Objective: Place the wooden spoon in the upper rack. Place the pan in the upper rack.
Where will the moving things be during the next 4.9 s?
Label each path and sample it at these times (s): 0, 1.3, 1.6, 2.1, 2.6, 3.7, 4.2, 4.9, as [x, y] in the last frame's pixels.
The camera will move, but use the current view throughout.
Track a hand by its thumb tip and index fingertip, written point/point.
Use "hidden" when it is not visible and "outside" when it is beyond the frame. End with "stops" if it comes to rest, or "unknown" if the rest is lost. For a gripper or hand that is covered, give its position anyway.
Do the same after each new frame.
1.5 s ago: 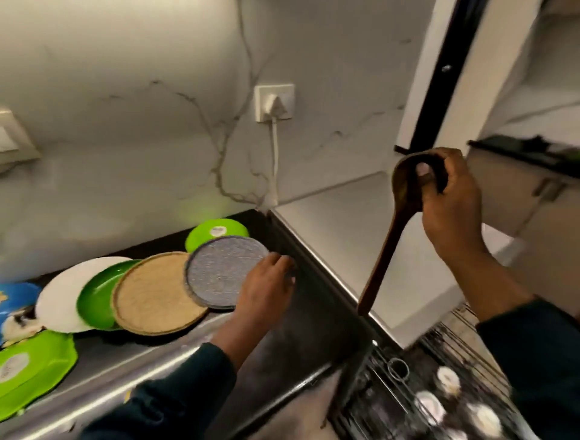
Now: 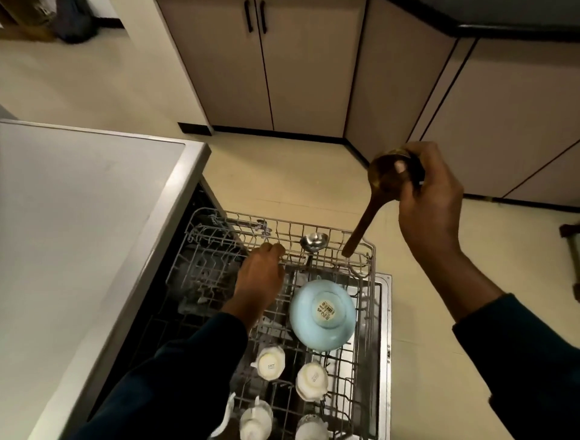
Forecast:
dark wooden spoon: [378, 198] [337, 252] stops
left hand: [277, 264]/[282, 246] [277, 267]/[287, 242] [272, 276]/[283, 247] [197, 331]/[200, 297] outside unknown
right hand: [402, 169]/[401, 152] [350, 250]/[344, 243] [353, 240]/[347, 224] [225, 262]/[205, 254] unknown

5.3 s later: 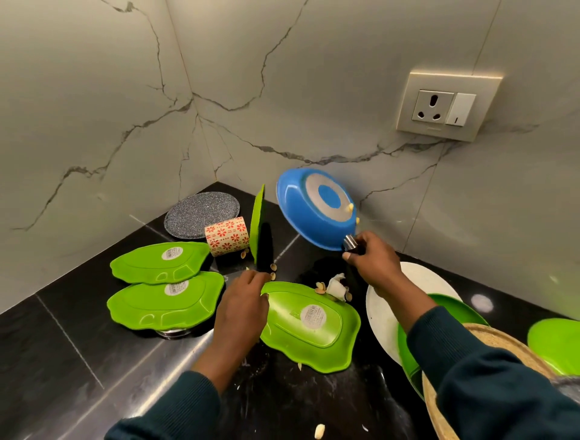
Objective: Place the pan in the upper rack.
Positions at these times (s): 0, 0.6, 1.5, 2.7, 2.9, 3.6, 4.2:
blue frying pan: [317, 208] [366, 145] outside hidden hidden hidden hidden
green leaf-shaped plate: [258, 225] [287, 237] stops
left hand: [265, 297]/[269, 277] [276, 314]/[281, 290] outside unknown
right hand: [343, 253]/[351, 243] [389, 228]/[394, 209] unknown

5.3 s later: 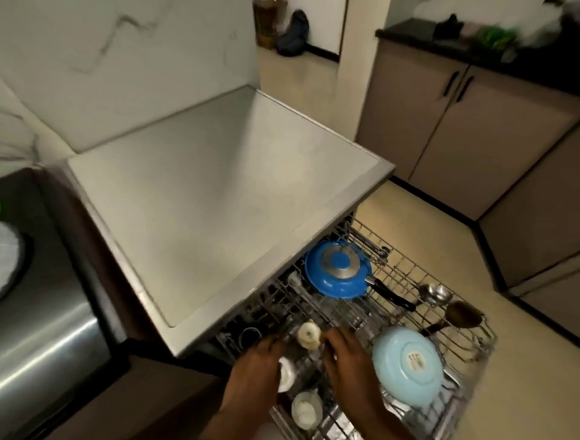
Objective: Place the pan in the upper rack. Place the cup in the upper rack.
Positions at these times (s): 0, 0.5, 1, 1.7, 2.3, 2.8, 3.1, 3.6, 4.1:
red floral cup: outside outside outside outside outside outside outside outside [147, 212]

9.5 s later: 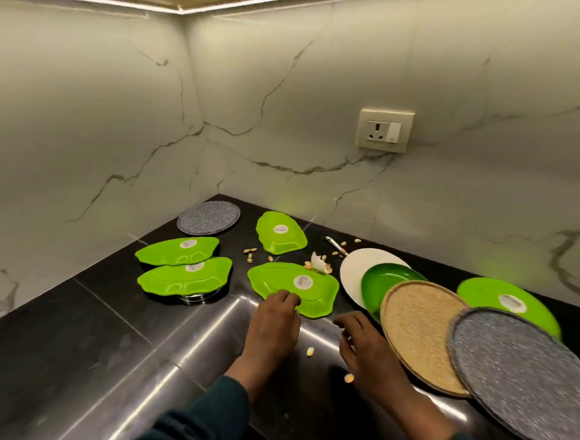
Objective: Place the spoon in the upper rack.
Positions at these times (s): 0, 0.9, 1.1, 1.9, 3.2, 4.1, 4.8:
steel serving spoon: [337, 246] [326, 247] [320, 248] [366, 231] hidden hidden hidden
left hand: [293, 315]/[298, 308] [300, 267]/[303, 260] [298, 266]/[299, 261] [301, 270]/[305, 263] outside unknown
right hand: [339, 338]/[331, 325] [339, 248]/[336, 247] [326, 254]/[329, 249] [362, 226]/[362, 231] unknown

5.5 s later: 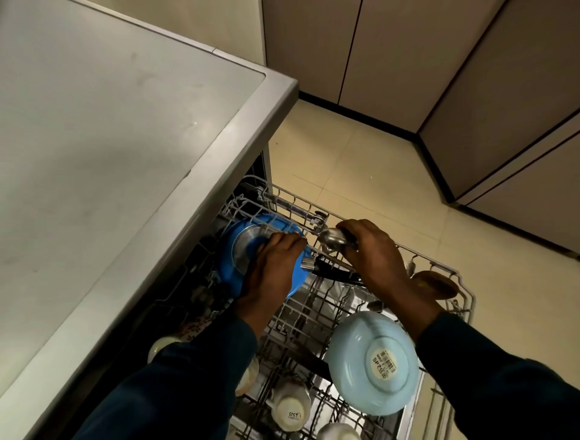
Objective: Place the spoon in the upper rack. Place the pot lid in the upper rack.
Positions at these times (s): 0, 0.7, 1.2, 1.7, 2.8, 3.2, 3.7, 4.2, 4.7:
left hand: [281, 260]/[304, 227] [259, 352]/[276, 301] unknown
right hand: [343, 247]/[338, 227] [339, 322]/[325, 289] unknown

